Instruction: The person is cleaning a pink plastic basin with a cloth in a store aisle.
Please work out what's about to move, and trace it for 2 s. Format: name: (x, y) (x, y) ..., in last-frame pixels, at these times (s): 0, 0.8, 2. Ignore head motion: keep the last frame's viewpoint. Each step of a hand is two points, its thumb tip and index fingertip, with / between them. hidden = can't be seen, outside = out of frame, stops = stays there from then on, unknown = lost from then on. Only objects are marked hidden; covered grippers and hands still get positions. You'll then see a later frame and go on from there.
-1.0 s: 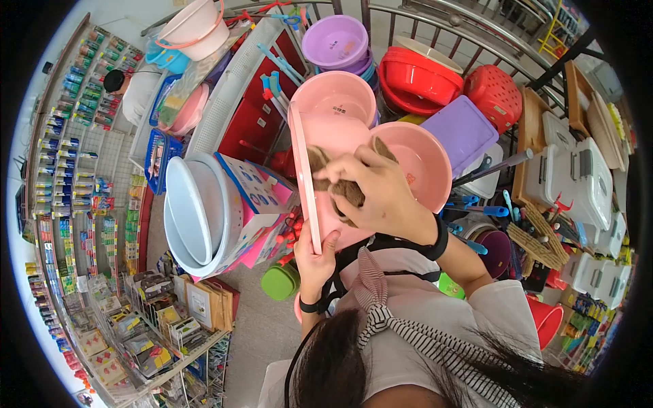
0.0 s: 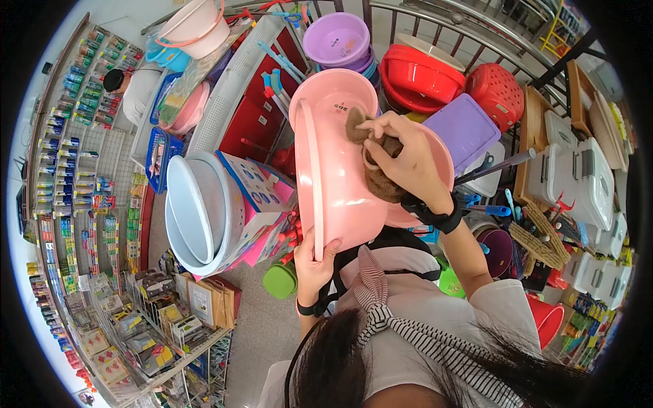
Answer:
brown cleaning cloth: (377, 158) (359, 181) (359, 187)
right hand: (368, 151)/(377, 142) (355, 196)/(360, 195) (357, 192)/(368, 165)

